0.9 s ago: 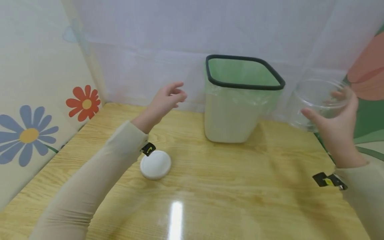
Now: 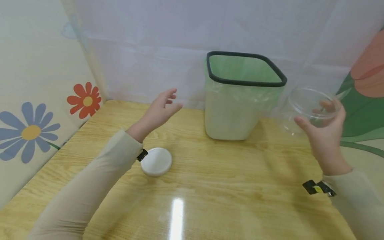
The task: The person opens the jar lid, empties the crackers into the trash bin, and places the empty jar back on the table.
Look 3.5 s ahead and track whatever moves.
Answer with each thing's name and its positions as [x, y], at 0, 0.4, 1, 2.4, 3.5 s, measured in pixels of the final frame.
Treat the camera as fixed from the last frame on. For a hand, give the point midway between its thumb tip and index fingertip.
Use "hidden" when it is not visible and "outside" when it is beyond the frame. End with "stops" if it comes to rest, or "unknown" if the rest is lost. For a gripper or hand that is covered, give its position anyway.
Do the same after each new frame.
clear plastic jar: [307, 112] [304, 114] [287, 126] [263, 148] [244, 159]
left hand: [172, 96] [165, 99] [161, 107] [157, 119] [154, 122]
right hand: [305, 107] [303, 110] [289, 121] [261, 144] [242, 158]

